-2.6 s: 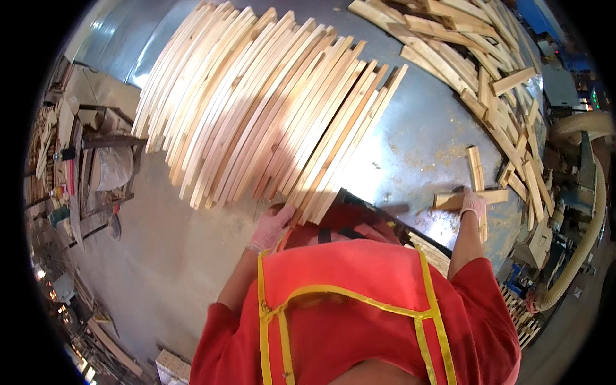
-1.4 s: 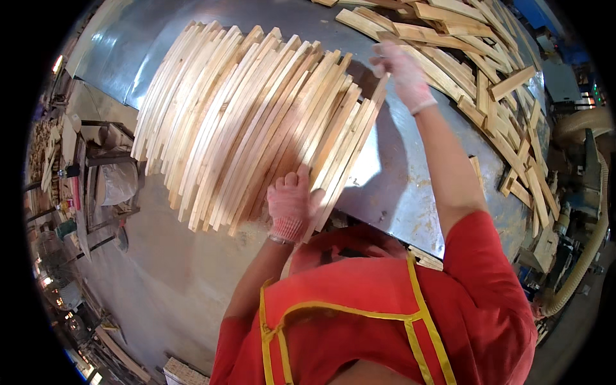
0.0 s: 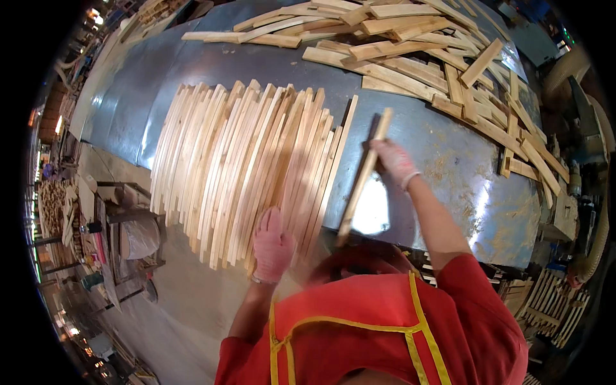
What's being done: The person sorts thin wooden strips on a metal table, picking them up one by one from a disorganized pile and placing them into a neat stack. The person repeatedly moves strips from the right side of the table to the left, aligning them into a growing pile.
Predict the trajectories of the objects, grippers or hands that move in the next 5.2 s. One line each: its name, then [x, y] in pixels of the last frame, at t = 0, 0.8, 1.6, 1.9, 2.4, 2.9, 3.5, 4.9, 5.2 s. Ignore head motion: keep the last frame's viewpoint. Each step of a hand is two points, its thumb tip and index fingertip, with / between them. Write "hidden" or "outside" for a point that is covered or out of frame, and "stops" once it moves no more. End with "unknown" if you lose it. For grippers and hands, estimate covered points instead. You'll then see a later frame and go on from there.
pale wooden strip: [366, 176] [335, 161] [335, 161] hidden hidden hidden hidden hidden hidden
long pale wooden strip: [371, 70] [368, 86] [341, 164] [350, 154] [331, 161] stops
tan wooden strip: [469, 101] [469, 101] [462, 108] [459, 123] [349, 173] [340, 166] stops
tan wooden strip: [479, 125] [479, 125] [479, 125] [479, 125] [479, 125] [477, 174] [405, 173] [333, 178] [333, 178]
tan wooden strip: hidden [508, 119] [508, 119] [508, 119] [508, 119] [508, 119] [499, 139] [443, 161] [410, 179]
left hand: [288, 231]/[278, 208] [327, 227]/[328, 200] [338, 215]/[327, 198] [327, 213]/[322, 198] [271, 232]/[262, 209] [353, 236]/[353, 209] [388, 212]/[385, 190] [326, 225]/[315, 199] [278, 217]/[272, 193]
right hand: [372, 142]/[368, 147] [414, 125]/[413, 112] [456, 128]/[463, 125] [453, 141]/[449, 141] [333, 264]/[343, 243] [471, 174]/[477, 173] [503, 170]/[498, 168] [465, 150]/[474, 154] [416, 162]/[419, 153]

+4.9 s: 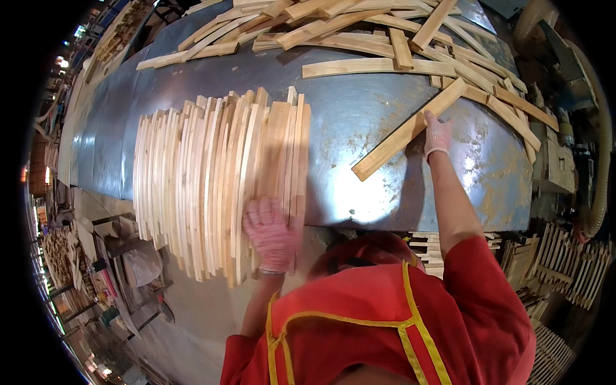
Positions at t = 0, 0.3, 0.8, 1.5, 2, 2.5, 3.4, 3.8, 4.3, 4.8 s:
tan wooden strip: [409, 130] [374, 156] [308, 147] [304, 158] hidden hidden hidden hidden hidden hidden
long pale wooden strip: [375, 66] [375, 66] [370, 70] [340, 152] [304, 167] [304, 167] hidden hidden hidden hidden
long wooden strip: [337, 42] [337, 42] [337, 42] [390, 120] [313, 169] [304, 157] [304, 157] hidden hidden hidden
pale wooden strip: hidden hidden hidden [391, 153] [403, 179] [391, 152] [310, 159] [310, 159] hidden hidden
tan wooden strip: hidden hidden hidden hidden hidden [343, 42] [348, 170] [316, 157] [315, 149] hidden
tan wooden strip: hidden hidden hidden hidden hidden hidden [334, 67] [334, 67] [366, 82] [357, 170]
left hand: [293, 220]/[274, 197] [245, 221]/[234, 200] [309, 225]/[299, 199] [317, 227]/[314, 206] [274, 230]/[257, 208] [335, 219]/[323, 188] [264, 243]/[248, 224] [318, 217]/[304, 191] [315, 218]/[307, 192] [313, 220]/[314, 195]
right hand: [430, 114]/[443, 117] [375, 138]/[379, 127] [380, 57]/[394, 47] [415, 187]/[419, 171] [322, 258]/[325, 239] [383, 157]/[396, 135] [347, 255]/[352, 238] [340, 146]/[346, 138] [408, 126]/[409, 110] [367, 249]/[367, 233]

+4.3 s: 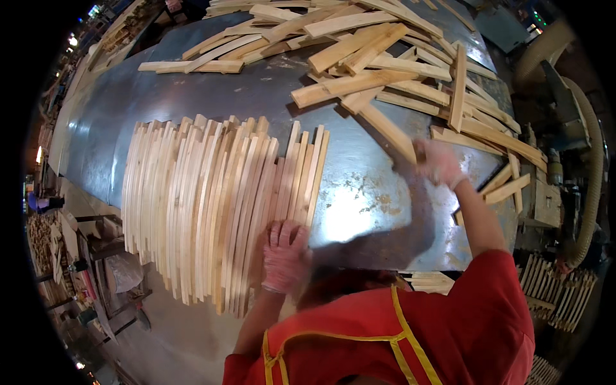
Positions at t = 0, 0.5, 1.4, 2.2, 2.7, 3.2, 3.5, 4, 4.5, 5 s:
tan wooden strip: [380, 125] [357, 212] [317, 191] [314, 205] hidden hidden hidden hidden hidden hidden
brownish wooden strip: hidden [421, 141] [432, 207] [418, 220] [418, 220] [418, 220] [418, 220] [418, 220] [414, 225] [377, 220]
long pale wooden strip: hidden hidden [425, 134] [425, 134] [410, 184] [328, 224] [328, 224] [328, 224] hidden hidden
pale wooden strip: hidden hidden hidden hidden [416, 225] [334, 219] [334, 219] [334, 219] hidden hidden
pale wooden strip: hidden [417, 85] [417, 85] [417, 85] [417, 85] [417, 85] [317, 107] [354, 200] [333, 205] [333, 205]
left hand: [308, 252]/[303, 226] [307, 254]/[311, 231] [306, 266]/[302, 243] [310, 271]/[304, 242] [314, 270]/[309, 245] [329, 270]/[319, 242] [324, 271]/[320, 247] [326, 269]/[318, 246] [289, 268]/[278, 245] [261, 266]/[252, 241]
right hand: [412, 172]/[414, 154] [356, 285]/[357, 269] [431, 201]/[431, 189] [391, 183]/[405, 174] [395, 248]/[418, 219] [343, 234]/[349, 231] [321, 147]/[332, 128] [346, 237]/[359, 215] [404, 221]/[426, 203] [376, 212]/[376, 201]

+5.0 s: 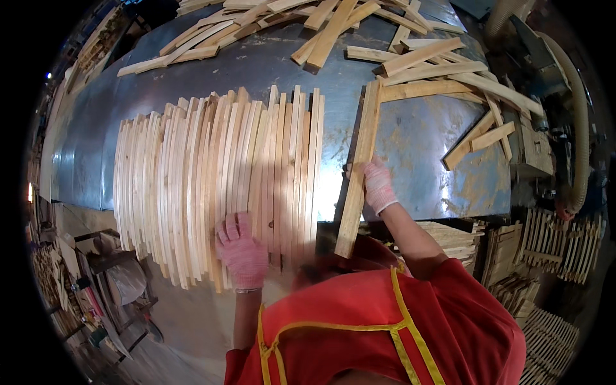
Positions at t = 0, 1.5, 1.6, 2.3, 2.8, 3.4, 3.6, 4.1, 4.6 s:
brownish wooden strip: [360, 168] [310, 161] [310, 161] hidden hidden hidden hidden hidden hidden
tan wooden strip: [428, 89] [350, 167] [321, 172] [317, 159] [317, 159] hidden hidden hidden hidden
long wooden strip: hidden [396, 89] [396, 89] [381, 141] [328, 156] [321, 147] hidden hidden hidden
long pale wooden strip: hidden [459, 144] [459, 144] [459, 144] [448, 116] [326, 147] hidden hidden hidden
pale wooden strip: [493, 136] [493, 136] [493, 136] [493, 136] [493, 136] [493, 136] [501, 138] [510, 133] [479, 153]
left hand: [254, 238]/[241, 212] [266, 239]/[254, 218] [272, 239]/[256, 217] [321, 235]/[311, 212] [322, 241]/[314, 213] [321, 233]/[311, 202] [310, 233]/[306, 203] [306, 218]/[307, 187] [295, 214]/[296, 184]
right hand: [358, 163]/[357, 155] [356, 131]/[353, 132] [330, 149]/[332, 145] [370, 128]/[375, 135] [446, 148]/[460, 148] [358, 163]/[361, 150] [472, 144]/[477, 148] [475, 122]/[474, 119] [420, 186]/[425, 179]

